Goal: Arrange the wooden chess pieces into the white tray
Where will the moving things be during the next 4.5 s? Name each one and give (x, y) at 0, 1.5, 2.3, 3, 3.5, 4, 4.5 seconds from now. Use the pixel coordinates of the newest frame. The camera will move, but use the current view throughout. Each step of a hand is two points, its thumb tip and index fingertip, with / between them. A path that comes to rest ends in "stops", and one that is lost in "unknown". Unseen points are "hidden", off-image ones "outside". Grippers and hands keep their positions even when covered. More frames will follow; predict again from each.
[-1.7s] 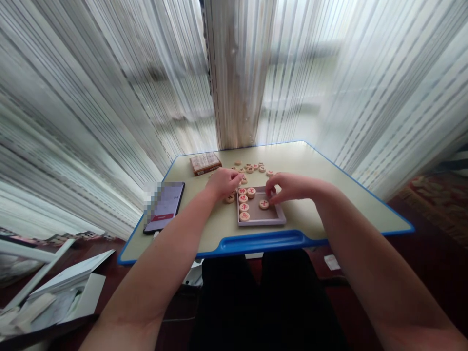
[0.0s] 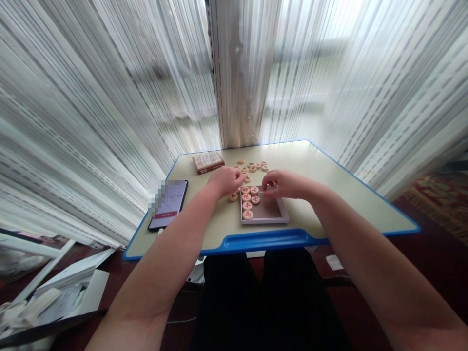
round wooden chess piece: hidden hidden (283, 174) (265, 172) (262, 184) (259, 189) (257, 192)
left hand: (246, 174)/(238, 182) (230, 178)/(231, 182) (242, 179)/(236, 182) (242, 175)/(237, 179) (231, 157)/(246, 164) (235, 157)/(248, 165) (243, 165)/(238, 179)
right hand: (264, 194)/(264, 192) (263, 192)/(258, 180) (281, 176)/(279, 173) (268, 176)/(266, 172) (261, 191)/(261, 188) (257, 194)/(257, 191) (257, 197)/(261, 193)

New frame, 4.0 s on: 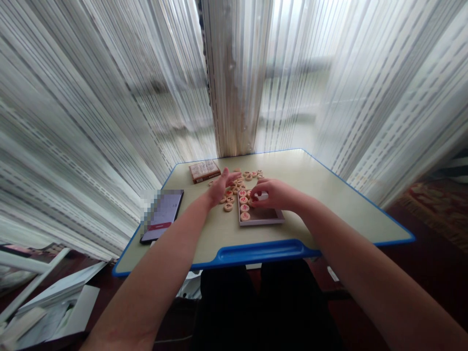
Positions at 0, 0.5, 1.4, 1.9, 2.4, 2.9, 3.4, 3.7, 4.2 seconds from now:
round wooden chess piece: (254, 198) (252, 202) (260, 205) (260, 206) (256, 198) stops
left hand: (230, 166)/(243, 174) (237, 174)/(233, 188) (243, 184)/(240, 187) stops
right hand: (252, 204)/(251, 200) (251, 206)/(256, 202) (260, 209)/(264, 206) (260, 211)/(263, 204) (257, 204)/(258, 200) (252, 202)/(253, 197) (254, 202)/(252, 198) (254, 201)/(252, 198) (259, 196)/(255, 196)

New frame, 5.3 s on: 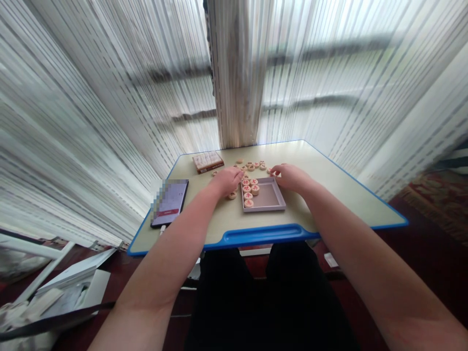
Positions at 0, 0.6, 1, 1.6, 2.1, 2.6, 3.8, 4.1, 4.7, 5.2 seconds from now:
round wooden chess piece: hidden (275, 173) (277, 175) (262, 184) (262, 190) (261, 191) (257, 194) stops
right hand: (276, 177)/(270, 174) (276, 177)/(267, 175) (275, 175)/(279, 175) (265, 188)/(265, 185) (267, 192)/(264, 190) (266, 195)/(264, 192) (264, 197)/(265, 195) (263, 197)/(265, 195) (260, 199)/(265, 196) (258, 190)/(258, 187)

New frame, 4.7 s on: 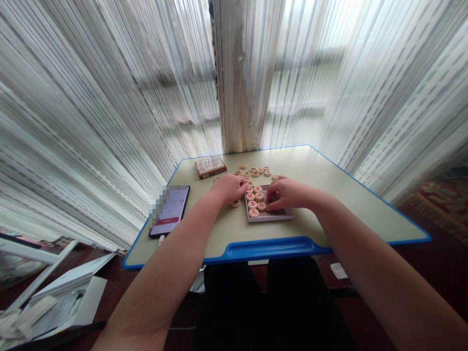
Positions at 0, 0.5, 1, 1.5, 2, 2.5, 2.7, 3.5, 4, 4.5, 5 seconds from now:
round wooden chess piece: (275, 177) (275, 177) (275, 177) (275, 177) (275, 177) (277, 181) (278, 180) (283, 178) (270, 180) (270, 190) (273, 194)
right hand: (265, 209)/(270, 204) (263, 199)/(262, 195) (262, 199)/(260, 198) (263, 195)/(262, 195) (274, 180)/(273, 175) (268, 183)/(268, 180) (271, 178)/(275, 182) (283, 176)/(279, 174) (270, 184)/(265, 179) (275, 194)/(265, 188) (272, 196)/(272, 194)

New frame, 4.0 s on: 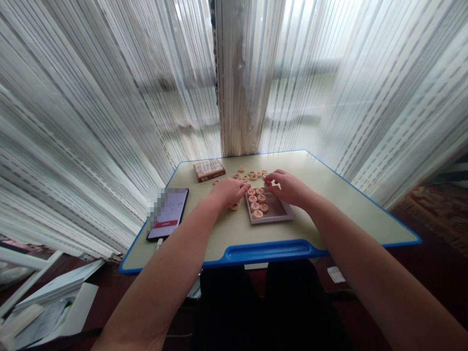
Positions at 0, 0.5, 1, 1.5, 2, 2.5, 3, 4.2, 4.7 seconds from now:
round wooden chess piece: (268, 183) (268, 193) (271, 197) (265, 203) (263, 205) stops
left hand: (251, 185)/(242, 193) (251, 186)/(242, 192) (250, 187)/(241, 193) (251, 187)/(242, 193) (250, 187)/(242, 193) (250, 188)/(241, 193) (250, 188)/(242, 193) (250, 187)/(242, 193) (221, 163)/(221, 170)
right hand: (268, 187)/(263, 182) (273, 197)/(264, 191) (270, 199)/(270, 197) (271, 207)/(263, 203) (266, 209)/(267, 205) (271, 205)/(268, 203) (271, 202)/(266, 205) (273, 202)/(272, 206) (272, 190)/(264, 190)

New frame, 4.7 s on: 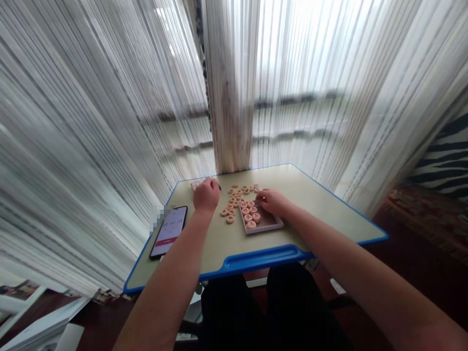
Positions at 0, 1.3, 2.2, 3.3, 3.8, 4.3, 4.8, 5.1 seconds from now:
round wooden chess piece: hidden hidden (262, 189) (253, 206) (256, 213) (258, 220) (257, 222) (256, 224)
left hand: (215, 181)/(216, 187) (238, 198)/(234, 203) (237, 201)/(235, 205) stops
right hand: (262, 202)/(256, 202) (252, 192)/(249, 193) (256, 192)/(255, 192) (255, 208)/(253, 206) (259, 214)/(256, 212) (263, 219)/(259, 218) (262, 223)/(257, 220) (262, 224)/(256, 222)

